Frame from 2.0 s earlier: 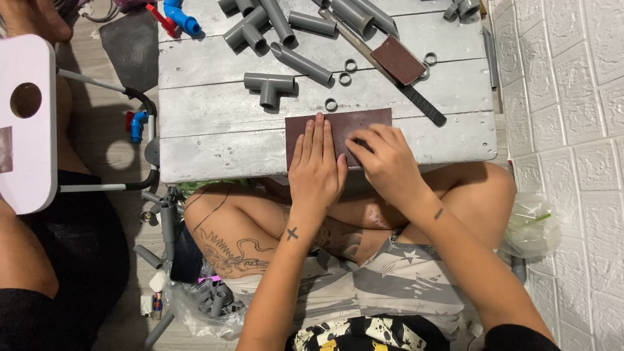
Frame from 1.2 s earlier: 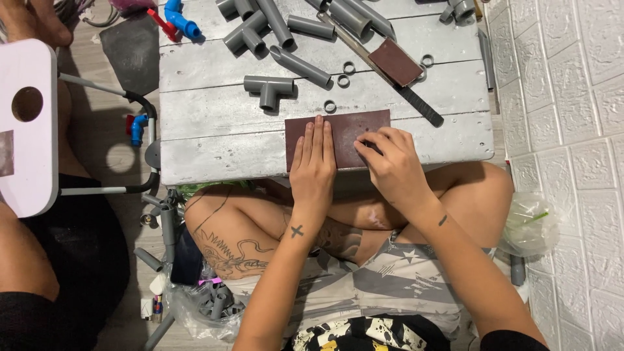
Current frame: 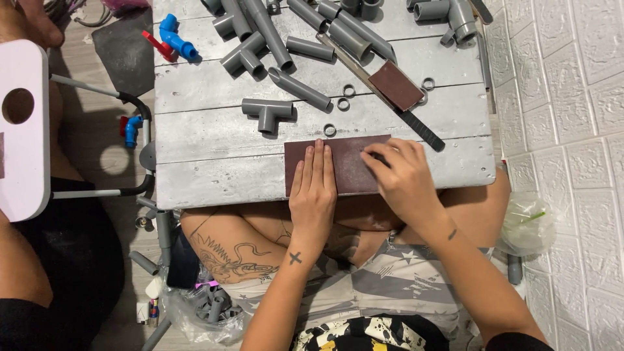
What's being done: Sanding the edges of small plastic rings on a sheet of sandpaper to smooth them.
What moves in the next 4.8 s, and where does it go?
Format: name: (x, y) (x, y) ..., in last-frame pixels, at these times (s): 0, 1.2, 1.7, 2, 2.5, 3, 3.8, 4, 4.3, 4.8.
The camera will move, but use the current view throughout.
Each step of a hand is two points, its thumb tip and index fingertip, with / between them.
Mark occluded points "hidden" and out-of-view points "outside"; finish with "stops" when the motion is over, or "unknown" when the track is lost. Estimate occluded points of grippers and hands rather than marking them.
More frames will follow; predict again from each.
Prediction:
small gray plastic ring: (375, 155) (376, 164) (379, 161) (358, 162) (360, 170) (360, 173) (352, 166) (360, 162) (365, 164) (373, 167)
right hand: (376, 161)/(364, 154) (378, 169)/(364, 163) (377, 164)/(365, 160) (360, 165)/(348, 162) (361, 171)/(348, 166) (362, 176)/(349, 171) (352, 170)/(353, 155) (355, 165)/(351, 164) (369, 178)/(360, 174) (377, 172)/(365, 169)

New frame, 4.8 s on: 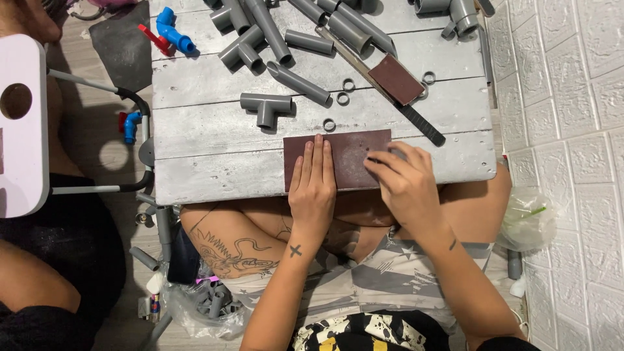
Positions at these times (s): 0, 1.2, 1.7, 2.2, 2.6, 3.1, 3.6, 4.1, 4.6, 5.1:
small gray plastic ring: (373, 161) (356, 161) (356, 161) (356, 161) (367, 162) (368, 165) hidden hidden hidden hidden
right hand: (377, 165)/(365, 163) (402, 343)/(394, 333) (436, 256)/(439, 266) (360, 167)/(349, 160) (363, 166)/(365, 164) (368, 169)/(365, 157) (370, 175)/(365, 172) (374, 169)/(371, 166) (374, 167)/(369, 164) (376, 156)/(371, 153)

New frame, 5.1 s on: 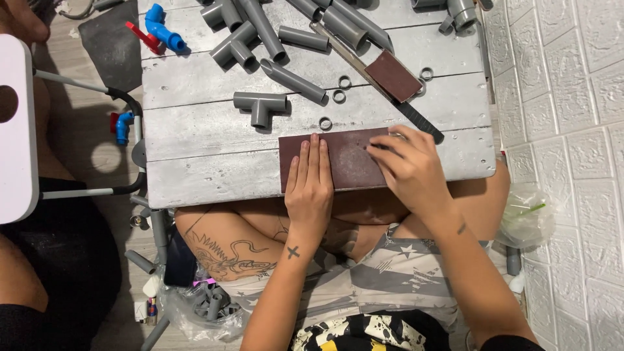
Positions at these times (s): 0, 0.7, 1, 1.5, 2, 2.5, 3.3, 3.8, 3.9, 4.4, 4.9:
small gray plastic ring: hidden hidden hidden hidden hidden hidden (363, 145) (352, 133) (352, 145) (371, 173) (377, 168)
left hand: (317, 163)/(324, 141) (316, 163)/(323, 141) (316, 163)/(324, 140) (317, 162)/(324, 139) (317, 163)/(323, 140) (317, 164)/(323, 140) (317, 163)/(324, 140) (316, 163)/(324, 140) (317, 164)/(324, 140) (324, 182)/(334, 138) (328, 152)/(329, 130)
right hand: (371, 153)/(366, 150) (364, 170)/(358, 168) (355, 153)/(348, 152) (351, 162)/(343, 160) (352, 166)/(344, 166) (352, 169)/(344, 167) (357, 150)/(356, 130) (348, 141)/(353, 120) (352, 152)/(359, 132) (382, 176)/(382, 156) (383, 175)/(382, 159)

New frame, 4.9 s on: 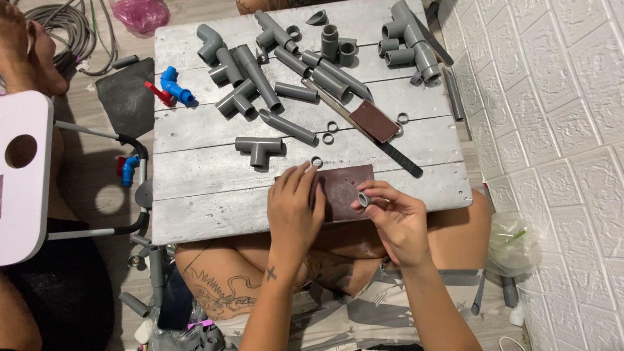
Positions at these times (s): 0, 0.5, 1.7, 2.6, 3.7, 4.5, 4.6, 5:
small gray plastic ring: (364, 200) (369, 207) (361, 236) (380, 216) (363, 209) hidden hidden hidden
small gray plastic ring: (316, 162) hidden (345, 237) (316, 168) (308, 150) stops
left hand: (318, 187)/(318, 167) (332, 187)/(350, 174) (347, 242)/(348, 222) (322, 172)/(320, 160) (345, 209)/(349, 196) (332, 207)/(317, 179) stops
right hand: (367, 205)/(365, 191) (371, 209)/(371, 203) (368, 242)/(369, 232) (390, 212)/(385, 215) (367, 220)/(370, 215) (353, 202)/(344, 198) (343, 200)/(334, 197) (355, 199)/(351, 195)

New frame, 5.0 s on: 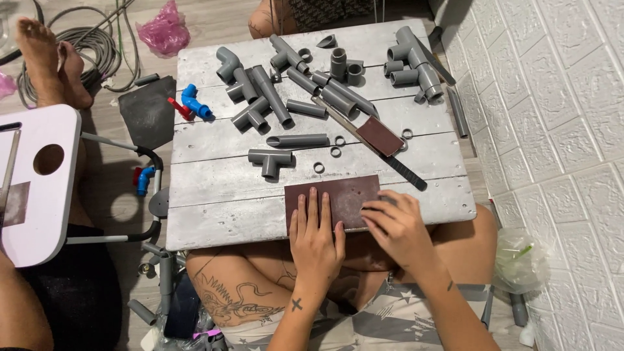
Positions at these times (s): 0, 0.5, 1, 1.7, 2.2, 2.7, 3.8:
right hand: (364, 215)/(360, 212) (367, 212)/(361, 207) (366, 208)/(361, 202) (355, 222)/(348, 212) (351, 215)/(348, 203) (357, 212)/(353, 207) (356, 215)/(350, 205)

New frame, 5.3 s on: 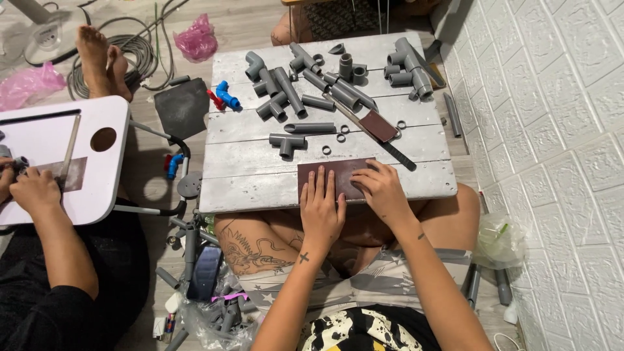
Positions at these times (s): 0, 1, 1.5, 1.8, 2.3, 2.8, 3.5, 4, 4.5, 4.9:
small gray plastic ring: hidden hidden hidden hidden hidden (347, 180) (349, 177) (351, 174) (354, 194) (354, 197)
left hand: (342, 195)/(332, 172) (340, 195)/(331, 173) (340, 195)/(331, 173) (342, 196)/(333, 173) (342, 196)/(333, 174) (342, 197)/(333, 174) (341, 195)/(331, 173) (339, 193)/(331, 172) (351, 200)/(347, 186) (353, 203)/(350, 191)
right hand: (356, 184)/(352, 180) (354, 180)/(344, 179) (356, 180)/(347, 178) (355, 186)/(346, 183) (352, 186)/(343, 184) (348, 184)/(348, 176) (354, 187)/(353, 181) (348, 177)/(349, 167) (356, 200)/(360, 185) (361, 203)/(361, 188)

